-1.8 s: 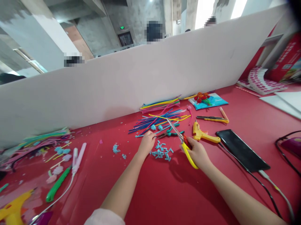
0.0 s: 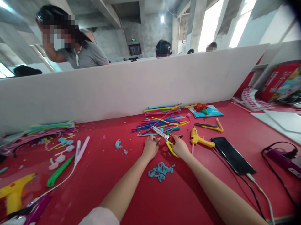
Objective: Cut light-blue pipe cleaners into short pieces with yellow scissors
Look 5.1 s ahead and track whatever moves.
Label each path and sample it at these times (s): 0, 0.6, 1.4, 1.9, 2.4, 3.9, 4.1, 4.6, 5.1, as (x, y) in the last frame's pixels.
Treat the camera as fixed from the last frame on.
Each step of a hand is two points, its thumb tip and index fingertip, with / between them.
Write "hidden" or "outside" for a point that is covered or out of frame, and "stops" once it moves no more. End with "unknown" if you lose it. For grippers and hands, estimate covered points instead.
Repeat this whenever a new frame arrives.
yellow-handled scissors: (168, 140) (160, 158) (164, 152) (164, 153) (163, 155) (170, 145) (175, 138) (174, 140) (168, 150)
left hand: (159, 143)/(161, 138) (158, 165)/(163, 160) (160, 158)/(157, 158) (160, 158)/(159, 159) (159, 160)/(158, 161) (155, 156)/(156, 149) (164, 163)/(169, 161) (170, 156)/(170, 157) (163, 153)/(161, 152)
right hand: (169, 142)/(171, 139) (165, 160)/(164, 156) (161, 154)/(162, 165) (159, 158)/(164, 160) (159, 161)/(164, 162) (168, 149)/(174, 152) (175, 143)/(178, 145) (173, 143)/(178, 146) (165, 155)/(166, 151)

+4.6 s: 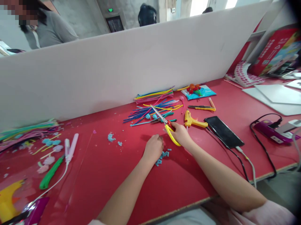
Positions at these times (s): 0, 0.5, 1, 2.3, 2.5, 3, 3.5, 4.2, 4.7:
yellow-handled scissors: (167, 126) (161, 137) (164, 134) (165, 133) (162, 136) (163, 130) (164, 146) (164, 149) (164, 149)
single short light-blue pipe cleaner piece: hidden hidden hidden hidden hidden (149, 133) (142, 135) (140, 135) (139, 135)
left hand: (164, 142)/(164, 143) (156, 141)/(155, 140) (155, 140)/(157, 141) (150, 140)/(153, 139) (157, 145)/(158, 145) (150, 136)/(150, 135) (145, 138)/(145, 139) (143, 136)/(142, 137) (141, 138)/(142, 137)
right hand: (166, 130)/(172, 131) (158, 142)/(160, 138) (158, 140)/(161, 137) (161, 138)/(163, 135) (160, 141)/(162, 138) (162, 137)/(167, 134) (164, 149)/(167, 145) (163, 152)/(167, 149) (163, 152)/(166, 149)

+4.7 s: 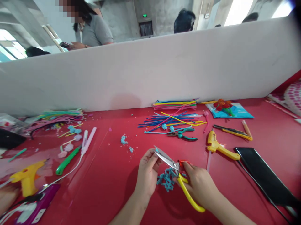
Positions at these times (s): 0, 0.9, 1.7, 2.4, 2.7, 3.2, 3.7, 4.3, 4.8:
yellow-handled scissors: (180, 173) (181, 173) (183, 171) (193, 160) (195, 158) (183, 166) (181, 169) stops
single short light-blue pipe cleaner piece: (156, 151) (155, 151) (161, 153) (181, 167) (183, 165) (160, 147) stops
left hand: (158, 155)/(159, 154) (157, 154)/(158, 156) (161, 156)/(162, 155) (184, 171)/(184, 173) (188, 169)/(187, 171) (160, 151)/(161, 150) stops
right hand: (179, 177)/(183, 173) (179, 178)/(186, 178) (178, 174)/(186, 176) (183, 166)/(184, 169) (185, 164)/(185, 166) (182, 171)/(187, 166) (180, 172)/(187, 172) (180, 173)/(185, 173) (180, 173)/(187, 175)

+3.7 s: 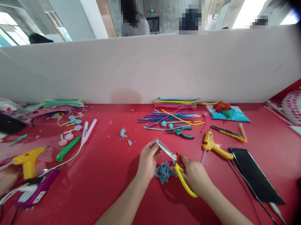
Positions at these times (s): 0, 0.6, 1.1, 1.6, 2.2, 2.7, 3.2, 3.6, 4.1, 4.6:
yellow-handled scissors: (177, 163) (177, 164) (177, 163) (190, 152) (187, 156) (176, 164) (176, 164) (176, 164) (182, 160) (190, 154)
single short light-blue pipe cleaner piece: (157, 141) (156, 141) (156, 141) (176, 157) (176, 158) (156, 142) (155, 141) (155, 141) (163, 145) (178, 161)
left hand: (159, 145)/(160, 145) (158, 145)/(159, 145) (158, 144)/(159, 145) (176, 160)/(178, 162) (176, 161)/(174, 160) (157, 145)/(158, 145) (157, 145)/(158, 145) (157, 145)/(158, 144) (164, 148)/(164, 148) (179, 163)/(179, 164)
right hand: (176, 166)/(182, 167) (175, 167)/(180, 168) (175, 167)/(182, 169) (181, 156)/(181, 162) (178, 160)/(183, 163) (175, 168)/(180, 165) (175, 167)/(182, 168) (175, 167)/(182, 168) (177, 162)/(182, 165) (180, 158)/(181, 163)

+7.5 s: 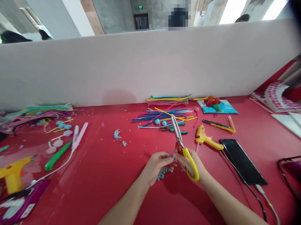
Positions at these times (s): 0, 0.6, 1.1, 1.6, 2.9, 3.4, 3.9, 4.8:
yellow-handled scissors: (183, 148) (173, 157) (172, 158) (172, 159) (181, 144) (183, 143) stops
single short light-blue pipe cleaner piece: (174, 157) (154, 142) (150, 140) (149, 140) (170, 154) (174, 148) hidden hidden
left hand: (173, 159)/(175, 161) (155, 145)/(155, 145) (151, 144)/(153, 143) (151, 144)/(152, 144) (169, 158)/(170, 160) (174, 149)/(175, 149) (171, 163)/(173, 161) (164, 152)/(158, 135)
right hand: (175, 153)/(176, 157) (171, 162)/(176, 159) (171, 162)/(177, 162) (170, 162)/(177, 163) (181, 150)/(184, 150) unknown

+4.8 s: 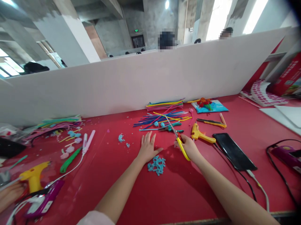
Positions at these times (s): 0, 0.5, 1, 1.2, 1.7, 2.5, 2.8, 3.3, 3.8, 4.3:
yellow-handled scissors: (178, 138) (177, 140) (171, 146) (170, 149) (168, 152) (173, 147) (174, 145) (174, 147) (168, 143) (170, 146)
left hand: (163, 149)/(157, 135) (150, 151)/(151, 152) (159, 149)/(160, 152) (167, 152)/(167, 154) (160, 153)/(159, 156) (159, 149)/(154, 137) (143, 138)/(138, 128) (139, 138)/(139, 129) (164, 151)/(165, 150) (161, 150)/(161, 152)
right hand: (176, 143)/(177, 143) (175, 145)/(178, 144) (168, 150)/(170, 151) (167, 152)/(169, 153) (165, 157)/(168, 157) (170, 151)/(172, 152) (171, 149)/(174, 150) (170, 150)/(172, 151) (166, 149)/(168, 150) (166, 149)/(171, 151)

